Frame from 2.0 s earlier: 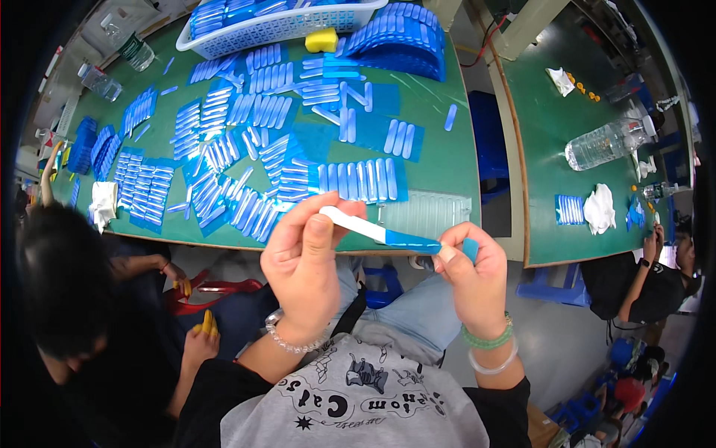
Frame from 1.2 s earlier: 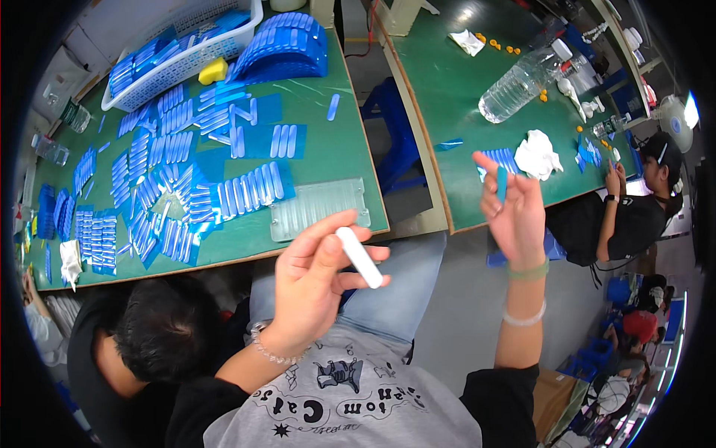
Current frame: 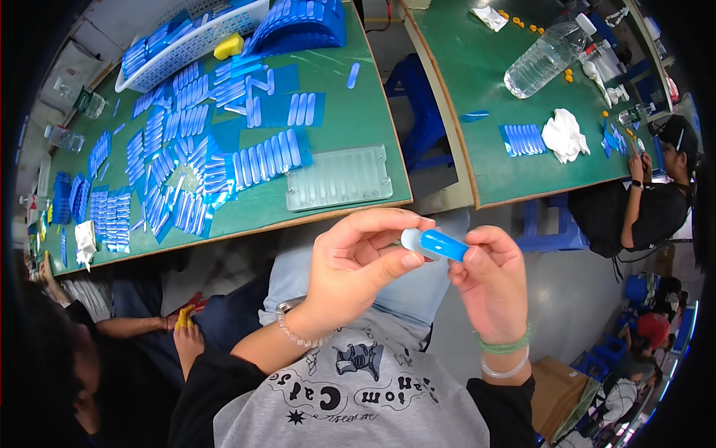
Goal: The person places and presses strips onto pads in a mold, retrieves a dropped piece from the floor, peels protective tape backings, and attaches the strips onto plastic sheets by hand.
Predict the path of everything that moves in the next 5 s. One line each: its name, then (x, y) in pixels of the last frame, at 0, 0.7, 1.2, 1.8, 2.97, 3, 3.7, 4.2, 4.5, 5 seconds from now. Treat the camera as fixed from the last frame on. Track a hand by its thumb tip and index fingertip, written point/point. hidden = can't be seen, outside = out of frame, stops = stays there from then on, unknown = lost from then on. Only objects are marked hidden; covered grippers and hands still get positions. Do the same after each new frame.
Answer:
teal oblong piece: (444, 244) (423, 247) (421, 243) (421, 243) (393, 233) (392, 233) (357, 244) (312, 234) (356, 156) (369, 128)
left hand: (412, 263)/(412, 214) (406, 267)/(402, 223) (411, 263)/(402, 219) (407, 253)/(407, 223) (382, 237)/(384, 215) (382, 236)/(383, 213) (339, 253)/(328, 217) (309, 239)/(308, 223) (264, 192)/(246, 145) (288, 196)/(265, 114)
right hand: (470, 255)/(469, 232) (446, 249)/(437, 214) (445, 246)/(436, 214) (444, 251)/(468, 204) (418, 231)/(413, 224) (416, 233)/(411, 226) (370, 275)/(367, 213) (336, 237)/(323, 207) (357, 169)/(351, 151) (356, 150)/(352, 139)

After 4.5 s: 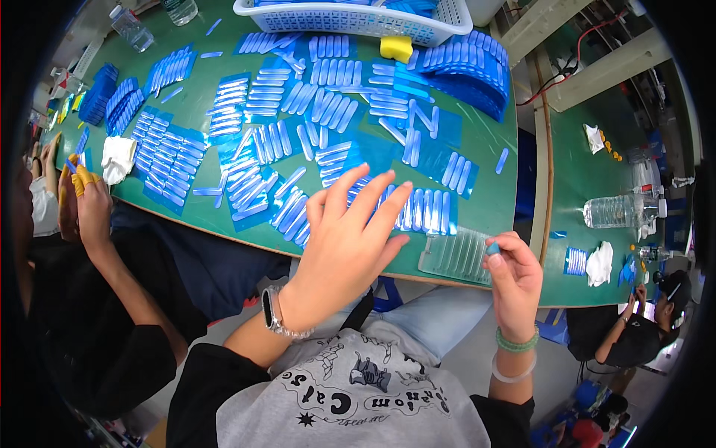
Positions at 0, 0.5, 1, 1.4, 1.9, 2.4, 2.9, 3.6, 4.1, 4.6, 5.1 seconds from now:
teal oblong piece: (492, 249) (509, 229) (497, 247) (514, 241) (529, 216) (523, 197) (422, 192) (430, 162) (361, 146) (359, 146) (371, 114)
blue sheet with full row of strips: (423, 211) (431, 226) (438, 257) (458, 239) (484, 211) (479, 191) (479, 185) stops
blue sheet with three strips: (450, 169) (450, 169) (450, 169) (450, 169) (450, 166) (426, 193) (419, 199) stops
blue sheet partly filled with strips: (348, 192) (348, 192) (348, 192) (348, 192) (348, 192) (348, 192) (348, 192) (348, 192) (342, 174) (344, 178) (337, 166)
left hand: (397, 238)/(410, 191) (422, 255)/(456, 183) (395, 265)/(414, 226) (420, 258)/(425, 206) (423, 213)/(425, 172) (397, 250)/(396, 207) (328, 255)/(321, 211) (337, 203)/(336, 168) (340, 210)/(325, 138) (336, 205)/(327, 140) (321, 199)/(311, 118)
right hand: (488, 260)/(489, 241) (493, 243)/(489, 227) (471, 248)/(480, 254) (486, 239)/(496, 245) (510, 212)/(516, 220) (503, 191)/(511, 199) (410, 211)/(417, 173) (418, 189)/(413, 153) (358, 181)/(341, 137) (364, 189)/(341, 145) (361, 158)/(362, 141)

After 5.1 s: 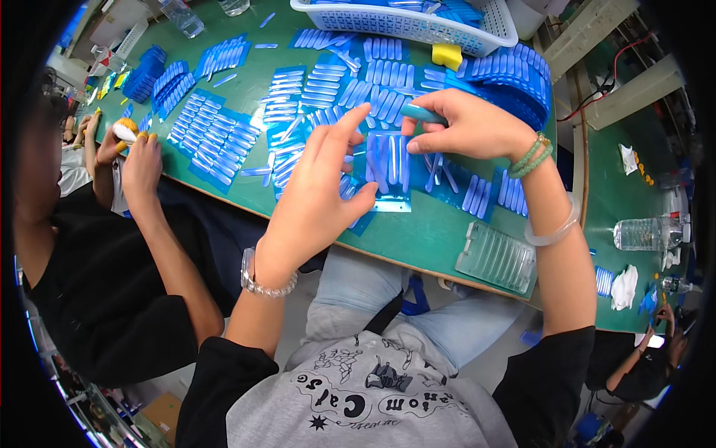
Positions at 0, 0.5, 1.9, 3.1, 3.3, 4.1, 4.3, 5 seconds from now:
teal oblong piece: (423, 114) (438, 92) (551, 213) (538, 239) (581, 239) (569, 229) (568, 229) (557, 236)
blue sheet partly filled with strips: (388, 160) (386, 149) (486, 210) (457, 199) (464, 219) (497, 239) (498, 239) (495, 230)
single blue strip: hidden hidden (493, 232) (495, 208) (524, 232) (503, 240) (503, 239) (493, 224)
single blue strip: hidden hidden (528, 169) (530, 180) (574, 173) (548, 166) (547, 167) (537, 185)
left hand: (369, 190)/(368, 111) (383, 156)/(359, 90) (466, 220)/(440, 138) (462, 191)/(425, 129) (470, 217)/(446, 149) (504, 238)/(484, 174) (503, 236)/(484, 177) (492, 218)/(460, 175)
right hand: (411, 155)/(412, 139) (421, 115)/(422, 108) (521, 215)/(537, 214) (484, 239)/(525, 234) (517, 253)/(558, 231) (513, 261)/(547, 220) (512, 260)/(545, 217) (514, 245)/(544, 234)

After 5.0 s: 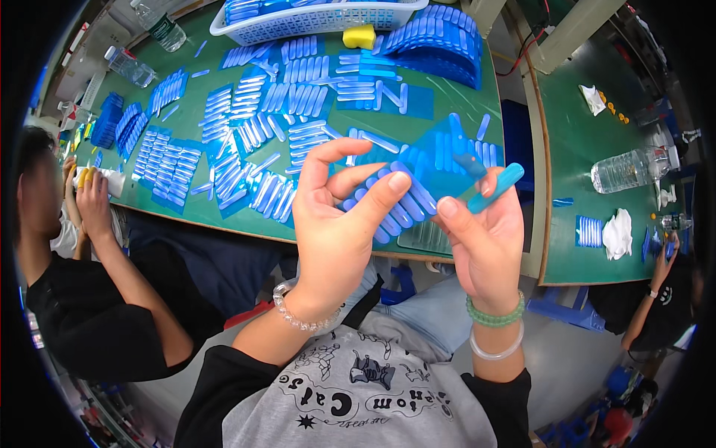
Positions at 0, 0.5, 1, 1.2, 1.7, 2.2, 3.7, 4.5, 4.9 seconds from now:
teal oblong piece: (498, 186) (513, 198) (575, 192) (526, 202) (526, 197) (524, 195) (502, 111) (492, 164) (490, 167)
blue sheet partly filled with strips: (408, 193) (412, 200) (423, 202) (427, 207) (441, 206) (440, 210) (392, 180) (406, 187) (403, 191)
single blue strip: (482, 127) (482, 127) (482, 127) (482, 127) (482, 127) (482, 127) (485, 123) (408, 181) (403, 185)
single blue strip: (458, 134) (476, 134) (532, 131) (447, 211) (443, 203) (441, 207) hidden hidden hidden
left hand: (402, 180)/(362, 145) (412, 187)/(376, 153) (422, 208)/(390, 145) (426, 207)/(392, 133) (434, 213)/(394, 137) (431, 214)/(398, 144) (392, 208)/(362, 144) (411, 201)/(410, 193) (413, 204)/(411, 198)
right hand: (443, 206)/(483, 187) (439, 221)/(491, 195) (511, 199)/(548, 195) (474, 224)/(513, 222) (467, 219)/(508, 214) (466, 219)/(510, 209) (480, 132)/(503, 127) (440, 183)/(484, 181) (431, 184)/(481, 183)

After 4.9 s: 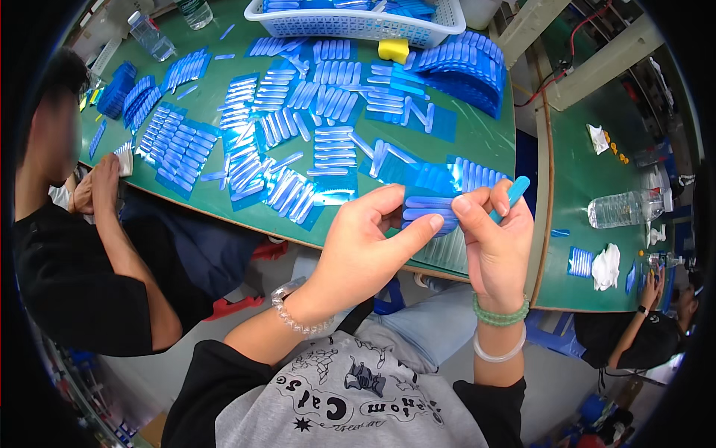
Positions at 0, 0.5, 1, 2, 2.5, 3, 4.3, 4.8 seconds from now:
teal oblong piece: (511, 196) (512, 198) (491, 223) (396, 134) (508, 160) (478, 163) (493, 154) (488, 155)
blue sheet partly filled with strips: (431, 207) (431, 205) (416, 218) (357, 207) (376, 190) (355, 186) (351, 171) (384, 170)
single blue strip: hidden hidden hidden (384, 154) (429, 157) (412, 174) (426, 158) (401, 153)
single blue strip: (362, 146) (362, 146) (362, 146) (362, 146) (444, 134) (408, 207) hidden hidden
left hand: (441, 221)/(437, 215) (426, 210)/(404, 230) (405, 232)/(400, 230) (347, 215)/(347, 220) (370, 187)/(380, 178) (348, 179)/(355, 146) (345, 164)/(308, 114) (380, 177)/(332, 112)
right hand: (458, 204)/(500, 209) (456, 204)/(499, 211) (428, 235)/(471, 237) (384, 170)/(399, 142) (459, 155)/(493, 163) (430, 184)/(465, 177) (455, 152)/(475, 164) (437, 154)/(468, 178)

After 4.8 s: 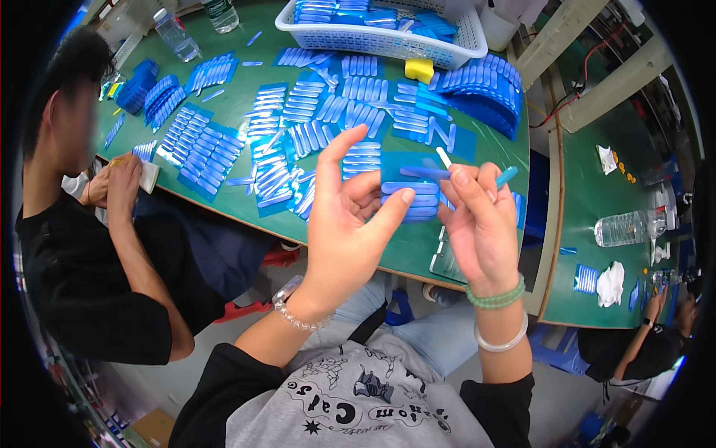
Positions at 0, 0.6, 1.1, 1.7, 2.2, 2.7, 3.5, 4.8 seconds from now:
teal oblong piece: (505, 177) (510, 194) (506, 202) (466, 151) (411, 126) (433, 135) hidden hidden
blue sheet partly filled with strips: (411, 188) (422, 194) (419, 191) (365, 171) (347, 172) (381, 230) (381, 234) (377, 236)
left hand: (407, 194)/(363, 130) (422, 201)/(383, 139) (410, 193)/(377, 146) (368, 170)/(326, 121) (348, 176)/(304, 125) (405, 273)/(405, 257) (405, 286)/(398, 258) (384, 280)/(412, 263)
right hand: (459, 175)/(486, 197) (456, 185)/(487, 208) (451, 190)/(482, 213) (421, 166)/(454, 168) (409, 158)/(416, 150) (410, 153)/(440, 164) (417, 234)/(425, 230) (410, 247)/(413, 241)

